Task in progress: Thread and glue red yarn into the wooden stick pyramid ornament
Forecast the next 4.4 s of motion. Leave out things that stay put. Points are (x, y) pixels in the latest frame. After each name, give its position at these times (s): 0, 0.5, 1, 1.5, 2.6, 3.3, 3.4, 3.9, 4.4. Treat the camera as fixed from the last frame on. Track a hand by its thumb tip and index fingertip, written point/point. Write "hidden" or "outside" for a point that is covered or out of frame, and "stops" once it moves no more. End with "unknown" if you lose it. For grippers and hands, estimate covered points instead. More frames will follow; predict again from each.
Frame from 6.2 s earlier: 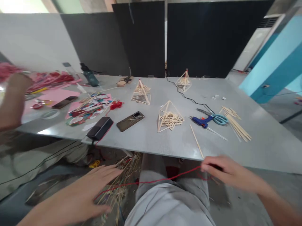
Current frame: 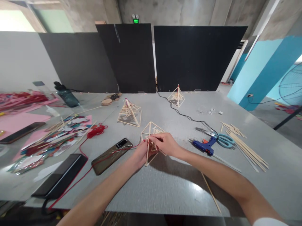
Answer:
red yarn: (144, 141) (145, 140) (142, 141) (145, 142) (157, 142) (153, 150) (152, 151) (153, 150) (151, 138)
left hand: (155, 138)/(156, 140) (152, 140)/(152, 142) (152, 144)/(153, 141) (151, 145)/(152, 141) (147, 142)/(148, 139) unknown
right hand: (150, 138)/(151, 147) (153, 141)/(156, 149) (155, 138)/(159, 147) (155, 139)/(157, 148) (170, 141)/(169, 146) (162, 138)/(162, 141) (162, 139)/(162, 142) (163, 137)/(163, 140) (156, 128)/(154, 128)

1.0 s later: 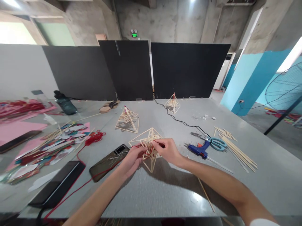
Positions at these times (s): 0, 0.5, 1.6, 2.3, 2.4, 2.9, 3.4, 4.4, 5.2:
red yarn: (141, 146) (143, 147) (154, 146) (150, 154) (150, 156) (151, 154) (149, 142) (148, 147) (153, 151)
wooden stick pyramid: (149, 147) (151, 149) (151, 150) (149, 149) (149, 149) (150, 149) (150, 148) (154, 151) (155, 152)
right hand: (152, 142)/(157, 151) (152, 144)/(155, 152) (166, 144)/(165, 148) (159, 142)/(159, 145) (159, 143)/(159, 146) (160, 141)/(160, 145) (154, 132)/(152, 133) (148, 132)/(147, 135) (159, 138)/(156, 140)

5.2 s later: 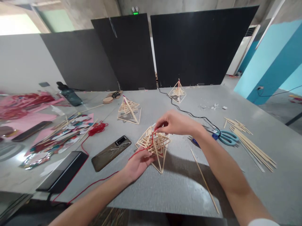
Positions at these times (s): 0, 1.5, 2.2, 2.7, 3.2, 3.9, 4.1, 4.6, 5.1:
red yarn: (151, 144) (150, 144) (150, 145) (150, 145) (150, 144) (151, 143) (152, 143) (141, 148) (156, 153)
wooden stick pyramid: (154, 145) (155, 146) (154, 146) (154, 145) (154, 145) (154, 146) (155, 146) (156, 151) (156, 151)
left hand: (152, 155)/(155, 142) (152, 156)/(155, 140) (152, 155)/(155, 141) (151, 156)/(154, 143) (152, 156)/(153, 146) (152, 156)/(155, 147) (151, 154)/(153, 147) (138, 159)/(138, 149) (172, 168)/(160, 149)
right hand: (157, 131)/(154, 134) (158, 135)/(151, 125) (158, 134)/(151, 125) (158, 135)/(151, 126) (158, 135)/(151, 127) (160, 136)/(157, 134) (161, 136)/(159, 136) (158, 141)/(161, 142) (172, 158)/(187, 163)

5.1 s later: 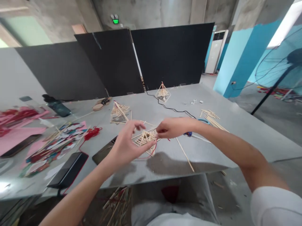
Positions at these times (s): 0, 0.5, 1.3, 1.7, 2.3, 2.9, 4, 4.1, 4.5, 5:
red yarn: (144, 134) (186, 145) (156, 154) (154, 155) (153, 146) (160, 139) (157, 145) (157, 144) (160, 143) (163, 138)
blue-handled scissors: (203, 121) (203, 121) (205, 118) (224, 103) (192, 168) (189, 168) (189, 134) (188, 134) (189, 135) (187, 128)
left hand: (155, 140)/(146, 130) (180, 148)/(178, 155) (172, 142)/(174, 143) (172, 140)/(174, 139) (162, 134)/(173, 123) (161, 141)/(177, 128) (161, 139)/(170, 122) (160, 139)/(172, 124) (160, 140)/(173, 135) (167, 134)/(163, 146)
right hand: (156, 136)/(166, 137) (196, 141)/(201, 146) (210, 121)/(213, 120) (227, 110)/(233, 107) (198, 181)/(191, 185) (185, 179)/(189, 178) (192, 139)/(196, 137) (190, 139)/(194, 136) (186, 138)/(190, 137) (192, 133)/(195, 132)

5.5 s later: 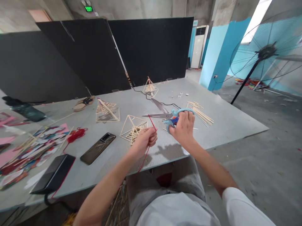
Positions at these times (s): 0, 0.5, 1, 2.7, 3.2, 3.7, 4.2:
red yarn: (153, 127) (159, 126) (151, 130) (134, 190) (150, 186) (148, 177) (162, 179)
blue-handled scissors: (170, 116) (166, 122) (169, 116) (170, 133) (149, 163) (157, 158) (176, 150)
left hand: (159, 129)/(148, 137) (165, 134)/(154, 140) (149, 127)/(159, 126) (175, 156)/(172, 158) (204, 183)/(191, 183) unknown
right hand: (170, 121)/(175, 117) (166, 130)/(169, 123) (171, 121)/(176, 117) (167, 143)/(171, 139) (147, 190)/(153, 172) (154, 181)/(159, 170) (168, 175)/(174, 165)

